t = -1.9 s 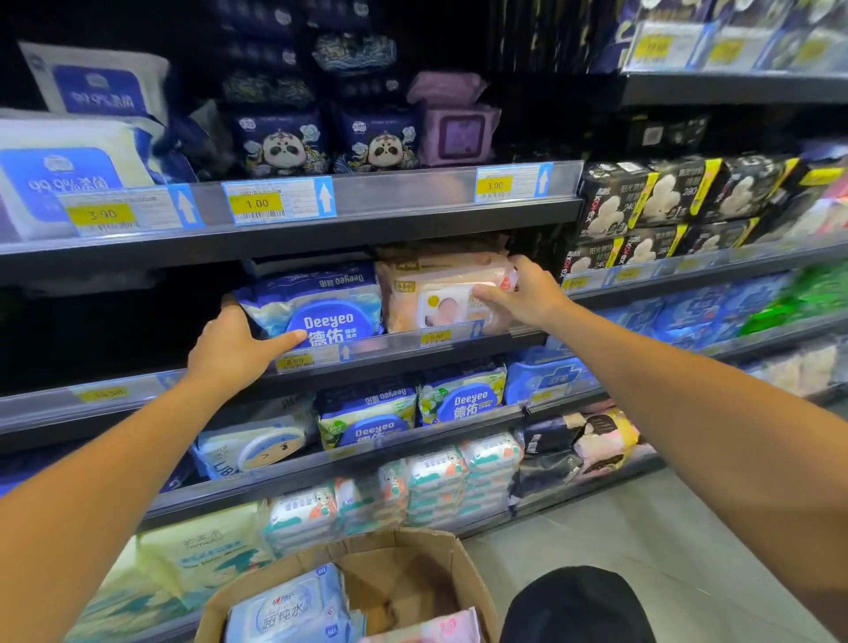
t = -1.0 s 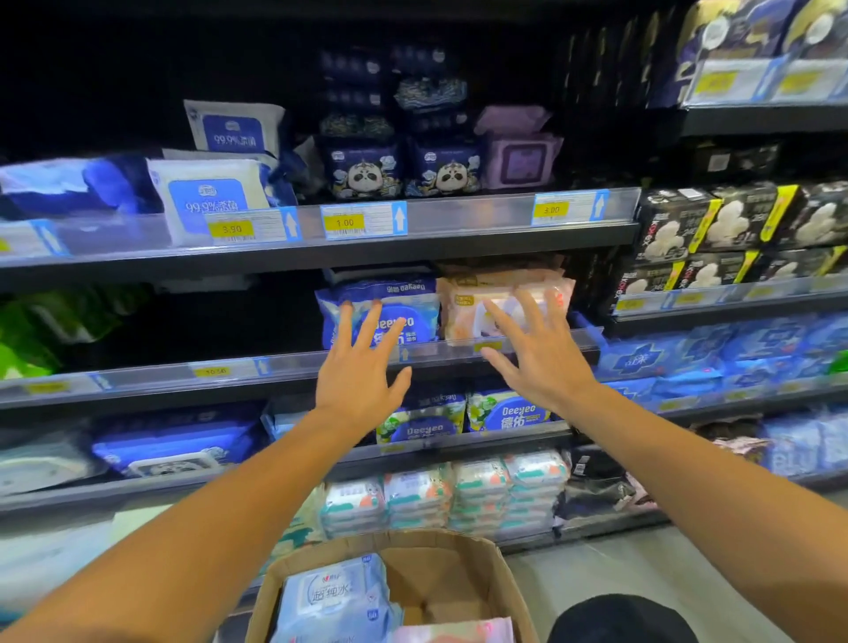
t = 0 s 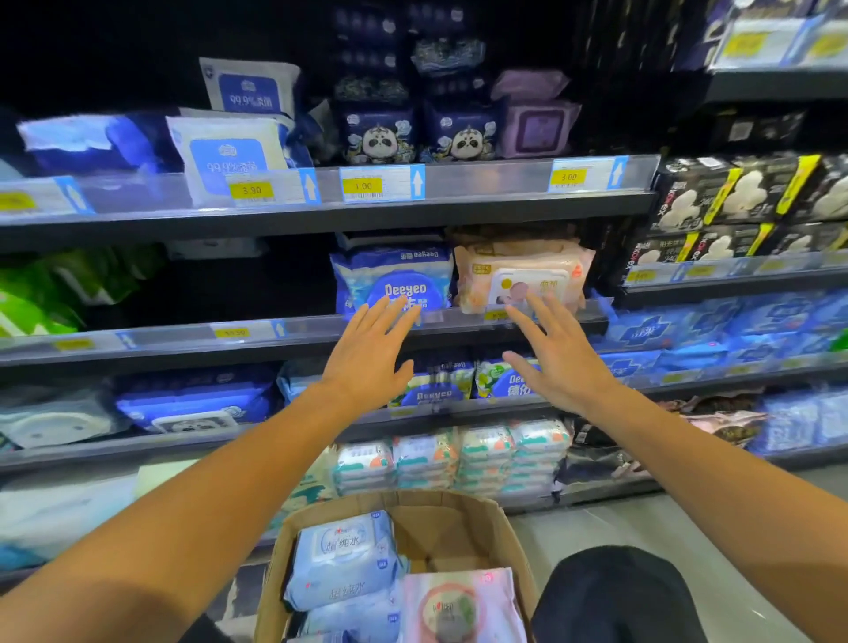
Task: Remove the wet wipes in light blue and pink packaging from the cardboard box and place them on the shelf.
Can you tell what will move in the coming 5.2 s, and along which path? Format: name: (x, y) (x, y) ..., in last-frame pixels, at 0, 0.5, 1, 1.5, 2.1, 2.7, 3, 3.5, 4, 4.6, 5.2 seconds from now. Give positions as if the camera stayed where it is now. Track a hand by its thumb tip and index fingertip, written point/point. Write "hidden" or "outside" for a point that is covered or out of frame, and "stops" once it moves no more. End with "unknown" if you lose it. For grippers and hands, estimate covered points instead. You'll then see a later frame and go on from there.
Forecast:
light blue wet wipes pack: (342, 555) (342, 555) (347, 555) (350, 555) (348, 559) (363, 564) (331, 548) (183, 455) (111, 422) (111, 401) (106, 406)
pink wet wipes pack: (458, 610) (458, 610) (461, 622) (460, 620) (459, 618) (440, 625) (416, 605) (354, 468) (279, 330) (226, 283) (239, 283)
left hand: (414, 359)/(415, 302) (340, 533)/(347, 490) (332, 592)/(320, 568) (327, 534)/(292, 549) (350, 540)/(326, 567) (374, 563)/(340, 570) (333, 555)/(298, 546) (163, 491)/(120, 465) (58, 461)/(37, 440) (65, 431)/(54, 420) (67, 430)/(50, 419)
right hand: (507, 355)/(513, 308) (459, 505)/(449, 463) (470, 614)/(488, 602) (451, 624)/(472, 618) (451, 619)/(470, 609) (426, 626)/(458, 618) (404, 625)/(431, 571) (354, 499)/(371, 440) (267, 338)/(305, 320) (235, 254)/(248, 265) (277, 297)/(284, 259)

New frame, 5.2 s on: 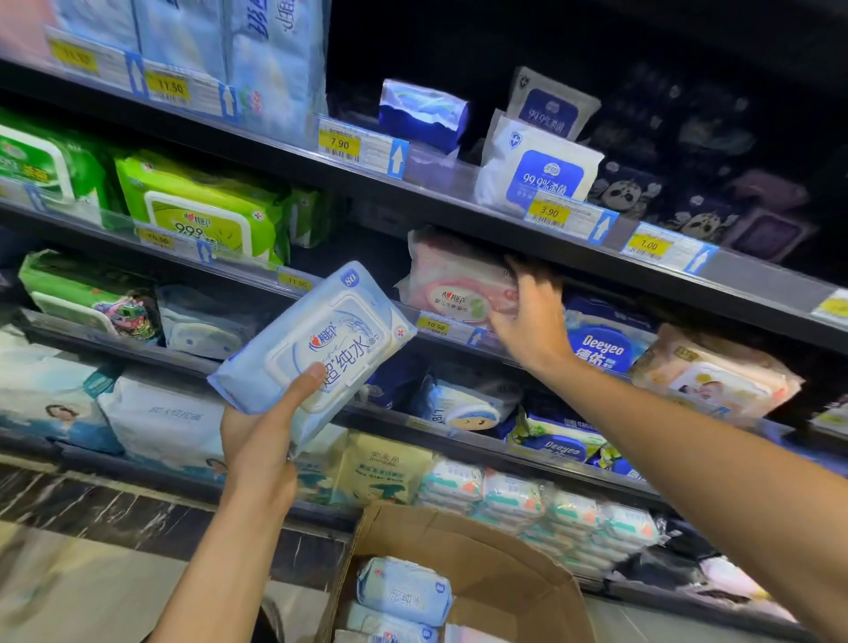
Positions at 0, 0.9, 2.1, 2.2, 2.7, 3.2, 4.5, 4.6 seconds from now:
light blue wet wipes pack: (318, 354) (363, 366) (362, 260) (362, 260) (359, 250) (363, 245) (359, 240) (359, 240)
pink wet wipes pack: (461, 281) (486, 283) (485, 281) (486, 283) (495, 281) (492, 278) (483, 282) (483, 282)
pink wet wipes pack: (470, 635) hidden hidden hidden hidden hidden outside outside
left hand: (319, 374)/(291, 354) (370, 408)/(322, 354) (368, 302)/(384, 259) (397, 312)/(407, 268) (394, 305)/(387, 271) (399, 296)/(384, 275) (424, 627)/(421, 590) (420, 628)/(413, 592)
right hand: (492, 308)/(508, 274) (392, 402)/(415, 321) (449, 307)/(459, 264) (464, 310)/(475, 274) (470, 330)/(478, 300) (462, 318)/(476, 310) outside/(544, 641) outside

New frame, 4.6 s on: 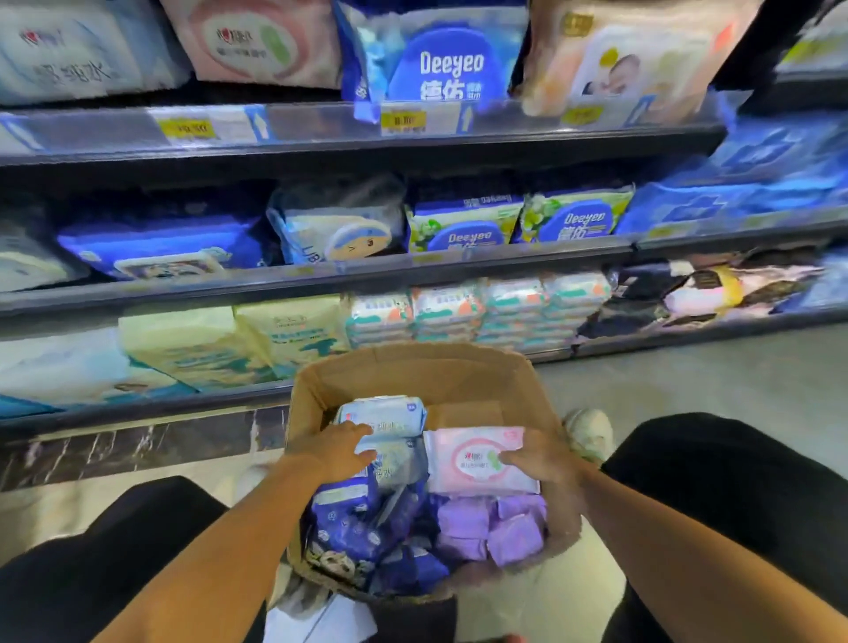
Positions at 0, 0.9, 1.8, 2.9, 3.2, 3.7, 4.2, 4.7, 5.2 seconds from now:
light blue wet wipes pack: (382, 416) (382, 420) (424, 421) (427, 406) (403, 387) (272, 368) (84, 328) outside outside
pink wet wipes pack: (480, 460) (475, 449) (479, 452) (469, 451) (464, 444) (439, 422) (131, 324) outside outside
left hand: (375, 451)/(368, 424) (353, 397)/(351, 416) (416, 398)/(404, 418) (436, 396)/(408, 397) (414, 393)/(382, 371) (266, 393)/(216, 343) (59, 384)/(11, 326) outside outside
right hand: (496, 464)/(511, 454) (473, 463)/(492, 458) (482, 473)/(489, 460) (472, 475)/(478, 459) (459, 464)/(492, 438) (451, 411)/(477, 373) (332, 304)/(375, 229) (173, 25)/(244, 56) outside

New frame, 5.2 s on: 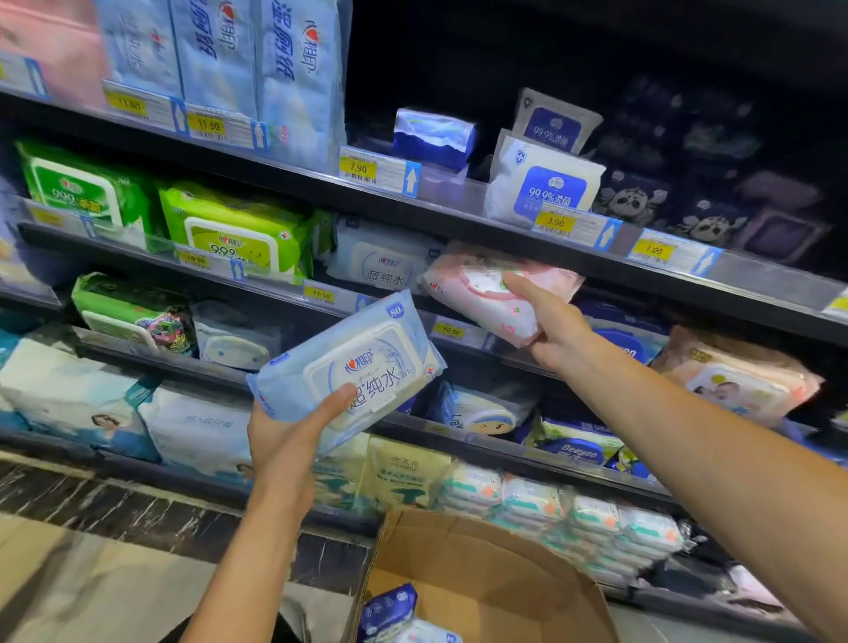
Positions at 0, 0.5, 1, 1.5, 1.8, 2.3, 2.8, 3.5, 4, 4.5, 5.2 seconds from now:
light blue wet wipes pack: (350, 371) (356, 367) (358, 357) (393, 266) (388, 258) (377, 272) (376, 269) (386, 260) stops
pink wet wipes pack: (498, 290) (490, 298) (514, 300) (514, 300) (514, 300) (514, 300) (515, 295) (511, 290) (507, 290) (496, 301) (496, 301)
light blue wet wipes pack: (424, 634) (424, 634) (424, 634) (424, 634) (424, 634) (424, 634) (424, 634) (424, 634) (424, 634) (424, 634) outside
left hand: (351, 396)/(312, 367) (356, 395)/(319, 363) (363, 382)/(314, 344) (378, 297)/(343, 238) (364, 294)/(329, 216) (350, 277)/(314, 240) (406, 328)/(408, 301) (418, 310)/(407, 275) (415, 320)/(408, 281) (456, 501)/(460, 479) outside
right hand: (501, 273)/(519, 286) (505, 318)/(535, 297) (460, 329)/(460, 291) (406, 311)/(451, 264) (416, 304)/(458, 274) (428, 290)/(442, 290) (475, 333)/(484, 300) (488, 331)/(501, 310) (498, 344)/(501, 316) (547, 546)/(530, 511) outside

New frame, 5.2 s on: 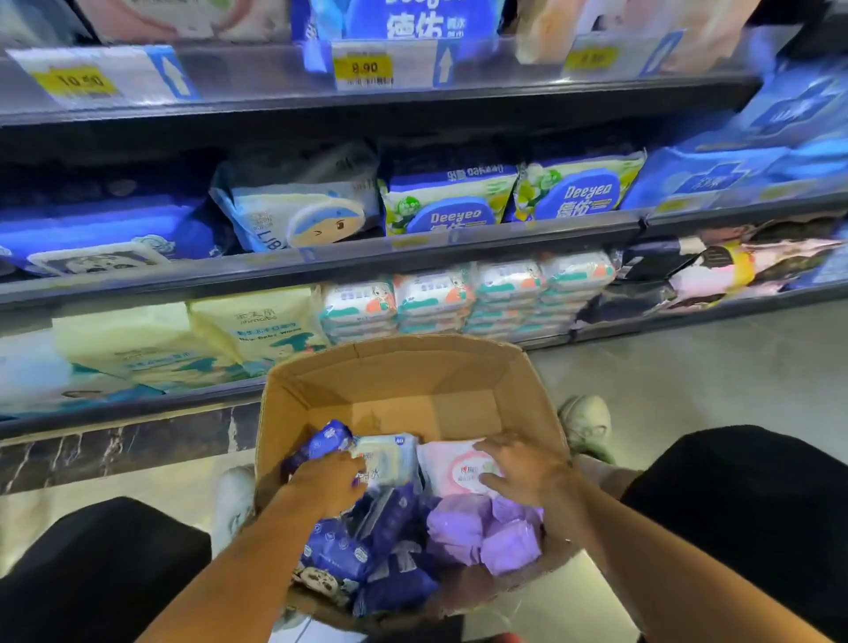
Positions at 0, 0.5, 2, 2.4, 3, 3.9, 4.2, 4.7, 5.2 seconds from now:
light blue wet wipes pack: (386, 460) (379, 464) (378, 458) (386, 448) (377, 424) (96, 320) outside outside outside
pink wet wipes pack: (461, 467) (468, 462) (461, 460) (462, 455) (450, 445) (315, 368) (26, 150) outside outside
left hand: (364, 480)/(363, 467) (349, 473)/(336, 460) (379, 461)/(321, 454) (397, 442)/(339, 441) (386, 442)/(342, 409) (59, 385)/outside outside outside outside
right hand: (480, 472)/(475, 442) (488, 470)/(525, 444) (446, 462)/(491, 445) (435, 466)/(495, 438) (436, 461)/(478, 420) (355, 384)/(416, 281) (175, 226)/(285, 89) outside outside

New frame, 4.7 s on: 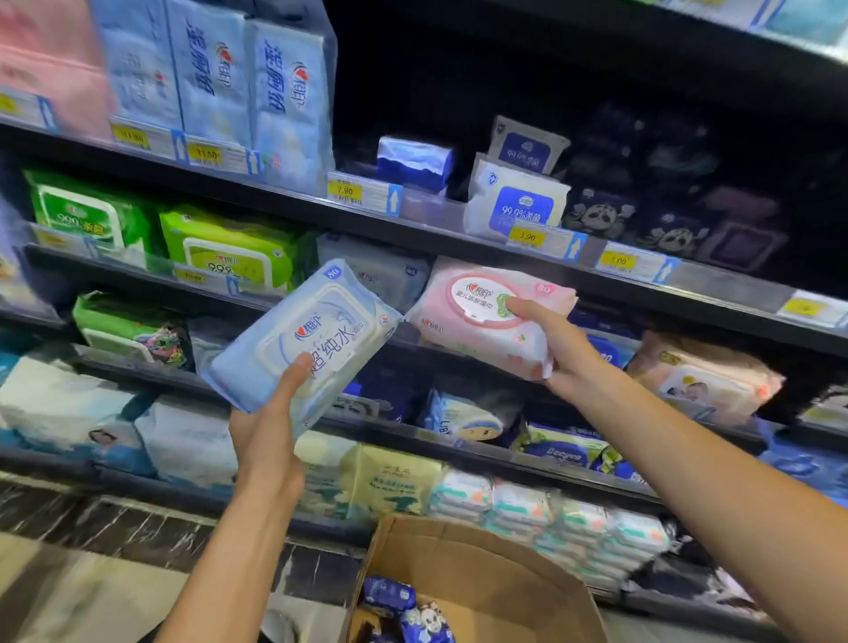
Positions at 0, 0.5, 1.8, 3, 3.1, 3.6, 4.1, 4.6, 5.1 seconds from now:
light blue wet wipes pack: (305, 346) (339, 350) (371, 356) (370, 274) (371, 268) (373, 290) (369, 287) (376, 284) (377, 289)
pink wet wipes pack: (490, 314) (474, 300) (469, 305) (488, 311) (488, 311) (488, 311) (486, 303) (488, 305) (493, 311)
left hand: (307, 362)/(287, 360) (338, 371)/(315, 353) (371, 379)/(339, 355) (349, 304)/(313, 250) (346, 297)/(313, 240) (333, 272)/(324, 243) (381, 340)/(383, 310) (395, 338)/(393, 302) (415, 392)/(420, 350)
right hand: (505, 301)/(510, 305) (492, 276)/(495, 288) (501, 325)/(503, 300) (383, 313)/(417, 269) (382, 308)/(411, 276) (388, 297)/(410, 306) (451, 343)/(463, 311) (472, 349)/(478, 324) (507, 409)/(509, 369)

